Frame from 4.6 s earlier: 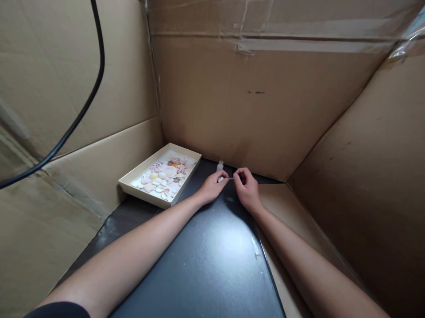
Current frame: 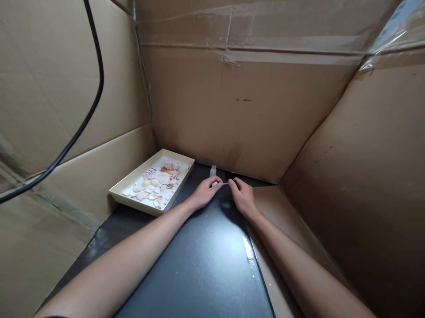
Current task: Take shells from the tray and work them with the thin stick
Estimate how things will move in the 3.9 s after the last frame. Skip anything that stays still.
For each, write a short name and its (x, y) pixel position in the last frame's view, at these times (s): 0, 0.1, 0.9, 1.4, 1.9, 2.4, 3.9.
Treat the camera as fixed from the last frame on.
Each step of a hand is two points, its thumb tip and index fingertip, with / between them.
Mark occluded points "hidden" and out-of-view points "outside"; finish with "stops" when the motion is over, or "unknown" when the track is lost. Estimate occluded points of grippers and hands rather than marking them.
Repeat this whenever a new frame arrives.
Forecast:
left hand: (222, 184)/(223, 186) (220, 184)/(223, 183) (217, 185)/(219, 180) (217, 184)/(218, 179) (219, 185)/(217, 179) stops

